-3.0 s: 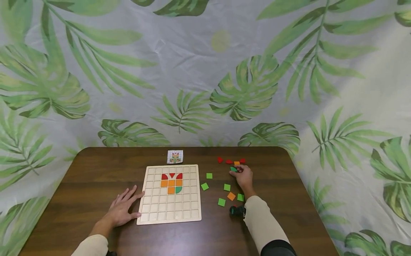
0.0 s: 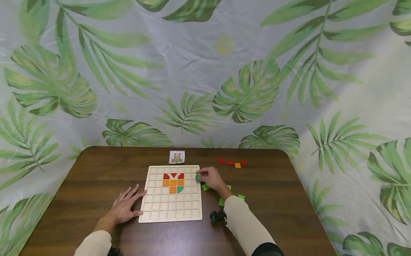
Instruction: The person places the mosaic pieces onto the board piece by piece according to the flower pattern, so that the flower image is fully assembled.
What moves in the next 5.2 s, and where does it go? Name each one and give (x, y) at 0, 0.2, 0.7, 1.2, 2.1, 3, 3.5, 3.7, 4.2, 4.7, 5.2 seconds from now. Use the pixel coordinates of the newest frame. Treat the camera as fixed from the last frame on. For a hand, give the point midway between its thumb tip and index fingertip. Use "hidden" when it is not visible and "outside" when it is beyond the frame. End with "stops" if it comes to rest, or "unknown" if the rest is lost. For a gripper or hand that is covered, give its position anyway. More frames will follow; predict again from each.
teal quarter-circle tile: (198, 178) (192, 179) (180, 183) (171, 186) (165, 190) stops
right hand: (200, 175) (195, 177) (184, 181) (174, 185) (168, 188) (168, 188) (169, 188) (169, 188) (184, 183) (204, 182) (208, 185)

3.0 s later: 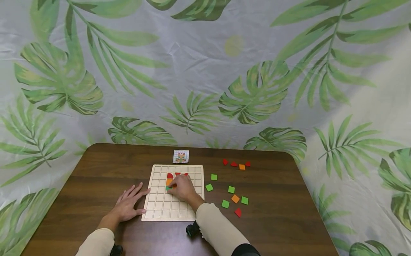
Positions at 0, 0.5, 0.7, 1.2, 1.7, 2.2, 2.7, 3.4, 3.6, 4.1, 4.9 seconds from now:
green square tile: (209, 188) (209, 188) (209, 188) (209, 188) (209, 188) (209, 188) (209, 188) (210, 187) (211, 187) (204, 188) (184, 193)
right hand: (171, 188) (172, 188) (172, 188) (187, 183) (208, 183) (212, 186) (213, 188) (214, 188) (214, 187) (208, 187) (190, 192)

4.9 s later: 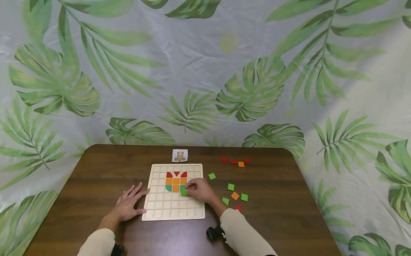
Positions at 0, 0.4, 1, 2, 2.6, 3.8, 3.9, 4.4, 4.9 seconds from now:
green square tile: (184, 192) (179, 193) (175, 193) stops
right hand: (189, 190) (184, 191) (180, 191) (179, 194) (179, 194) (199, 182) (203, 180) (213, 175) (215, 177)

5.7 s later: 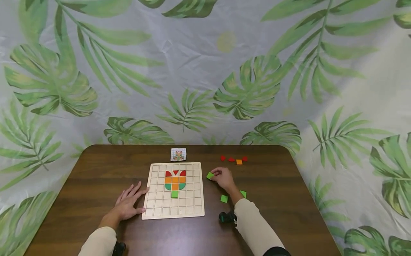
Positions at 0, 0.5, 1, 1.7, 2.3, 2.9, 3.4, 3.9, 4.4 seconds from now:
green square tile: (210, 176) (203, 181) (191, 187) (177, 197) (174, 200) stops
right hand: (213, 175) (207, 179) (196, 185) (182, 193) (179, 197) (178, 199) (179, 200) (189, 191) (212, 181)

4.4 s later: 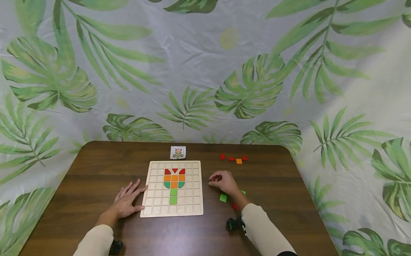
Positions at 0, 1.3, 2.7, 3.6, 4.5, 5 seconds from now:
green square tile: hidden (229, 183) (217, 183) (194, 186) (181, 192) (175, 199)
right hand: (212, 181) (231, 183) (220, 182) (198, 184) (185, 190) (179, 196)

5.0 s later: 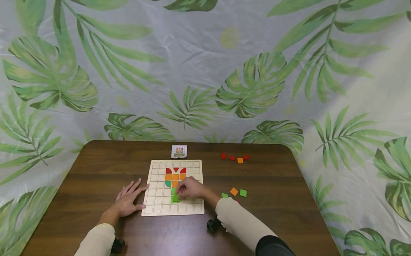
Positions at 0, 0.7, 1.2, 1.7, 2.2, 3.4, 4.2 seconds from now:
green square tile: (176, 198) (174, 205) stops
right hand: (181, 195) (178, 202) (178, 205) (179, 206) (181, 202) (230, 192) (237, 204)

